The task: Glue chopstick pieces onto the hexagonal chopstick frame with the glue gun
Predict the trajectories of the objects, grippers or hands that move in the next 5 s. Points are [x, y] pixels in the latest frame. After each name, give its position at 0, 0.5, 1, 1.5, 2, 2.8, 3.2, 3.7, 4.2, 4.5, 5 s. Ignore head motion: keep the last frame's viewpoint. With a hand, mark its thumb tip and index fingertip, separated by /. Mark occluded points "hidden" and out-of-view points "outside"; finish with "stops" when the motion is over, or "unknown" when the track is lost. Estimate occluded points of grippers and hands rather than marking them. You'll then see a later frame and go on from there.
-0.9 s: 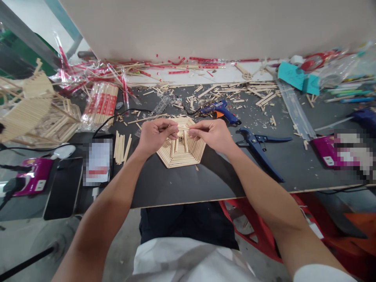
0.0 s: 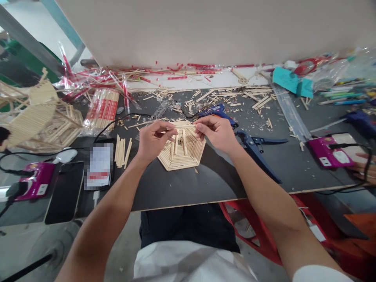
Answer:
short wooden chopstick pieces: [184, 126] [177, 126] [175, 125] [189, 135] [180, 129] [181, 132] [182, 130] [179, 123] [190, 137] [190, 136] [176, 136]
left hand: [177, 132]/[174, 128] [177, 128]/[173, 124] [181, 129]/[181, 134] [186, 137]/[185, 141] [181, 134]/[179, 128] [182, 131]/[178, 132] [180, 132]/[177, 131] [171, 125]/[170, 125] [189, 146]/[194, 145] [181, 144]/[190, 142] [161, 137]/[161, 138]
right hand: [195, 126]/[194, 127] [191, 126]/[191, 128] [181, 138]/[185, 140] [183, 135]/[188, 121] [190, 127]/[188, 127] [188, 131]/[183, 131] [186, 134]/[187, 130] [200, 128]/[189, 125] [191, 134]/[190, 137] [192, 134]/[194, 138] [188, 137]/[186, 131]

